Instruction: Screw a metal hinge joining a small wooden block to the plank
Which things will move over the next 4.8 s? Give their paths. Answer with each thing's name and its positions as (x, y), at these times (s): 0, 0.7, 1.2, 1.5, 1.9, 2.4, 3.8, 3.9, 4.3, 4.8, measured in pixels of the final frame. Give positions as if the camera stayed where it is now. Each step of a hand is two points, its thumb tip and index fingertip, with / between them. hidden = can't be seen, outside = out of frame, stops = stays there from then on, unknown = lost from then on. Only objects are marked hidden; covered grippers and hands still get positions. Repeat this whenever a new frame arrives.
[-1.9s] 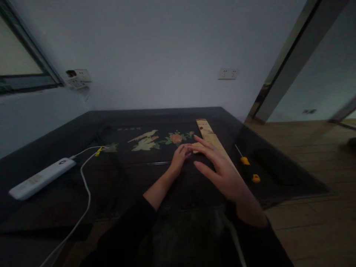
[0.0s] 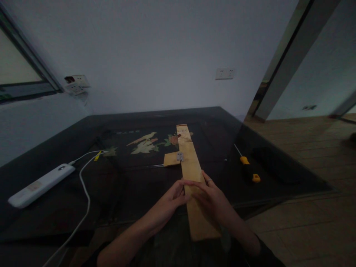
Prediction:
left hand: (191, 196)/(195, 185) (172, 150)/(172, 143) (179, 166)/(179, 154) stops
right hand: (194, 193)/(189, 182) (178, 149)/(174, 146) (180, 157)/(177, 155) (181, 162)/(177, 156) stops

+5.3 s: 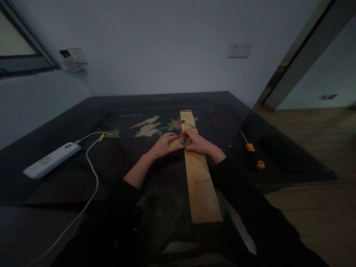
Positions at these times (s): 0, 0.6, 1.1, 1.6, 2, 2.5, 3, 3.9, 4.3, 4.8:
right hand: (184, 147)/(180, 138) (185, 146)/(180, 139) (185, 147)/(180, 140) (184, 147)/(181, 140) (184, 146)/(182, 140) (181, 139)/(183, 135) stops

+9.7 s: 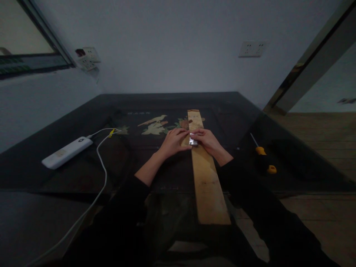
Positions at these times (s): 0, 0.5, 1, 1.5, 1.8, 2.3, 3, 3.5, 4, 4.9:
small wooden block: (185, 140) (185, 141) (182, 141) (183, 141) (184, 142) (184, 144) (185, 144) (172, 136) (139, 135) (138, 133)
metal hinge: (193, 140) (194, 142) (193, 141) (194, 142) (194, 143) (198, 144) (199, 143) (202, 145) (200, 146) (193, 140)
left hand: (191, 148)/(192, 132) (190, 148)/(191, 133) (187, 147)/(190, 132) (189, 148)/(191, 132) (189, 148)/(191, 133) (187, 150)/(194, 136) (191, 150)/(194, 134) (176, 141)/(175, 127) (148, 133)/(141, 129) (190, 136)/(189, 140)
right hand: (189, 136)/(191, 134) (189, 137)/(191, 134) (188, 136)/(190, 134) (189, 137)/(191, 134) (189, 137)/(191, 135) (192, 141)/(191, 138) (193, 141)/(193, 138) stops

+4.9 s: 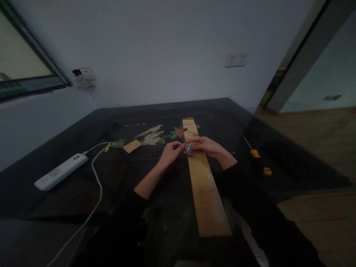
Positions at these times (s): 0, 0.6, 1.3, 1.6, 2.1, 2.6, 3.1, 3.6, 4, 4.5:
metal hinge: (188, 149) (188, 150) (196, 155) (199, 158) (198, 160) (199, 160) (198, 159) (196, 155) stops
left hand: (185, 145)/(184, 148) (191, 150)/(188, 154) (200, 152)/(197, 156) (202, 155)/(198, 160) (201, 158)/(198, 162) (201, 158)/(197, 162) (200, 156)/(196, 160) (199, 153)/(194, 157) stops
right hand: (190, 150)/(186, 144) (190, 150)/(186, 145) (196, 150)/(195, 147) (201, 155)/(197, 152) (201, 155)/(198, 152) (202, 156)/(198, 152) (202, 156)/(198, 151) (204, 161)/(201, 158) (201, 162)/(200, 158) (200, 162)/(200, 159)

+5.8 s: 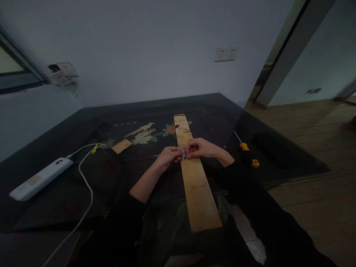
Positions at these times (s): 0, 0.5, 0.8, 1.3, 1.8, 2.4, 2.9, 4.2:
small metal screw: (187, 152) (192, 142) (187, 146) stops
right hand: (187, 158)/(187, 155) (190, 140)/(190, 139) (188, 147)/(186, 145) (185, 147)/(187, 147) (186, 148)/(186, 148) (185, 144)/(186, 144) (185, 147)/(186, 145) (188, 141)/(185, 142)

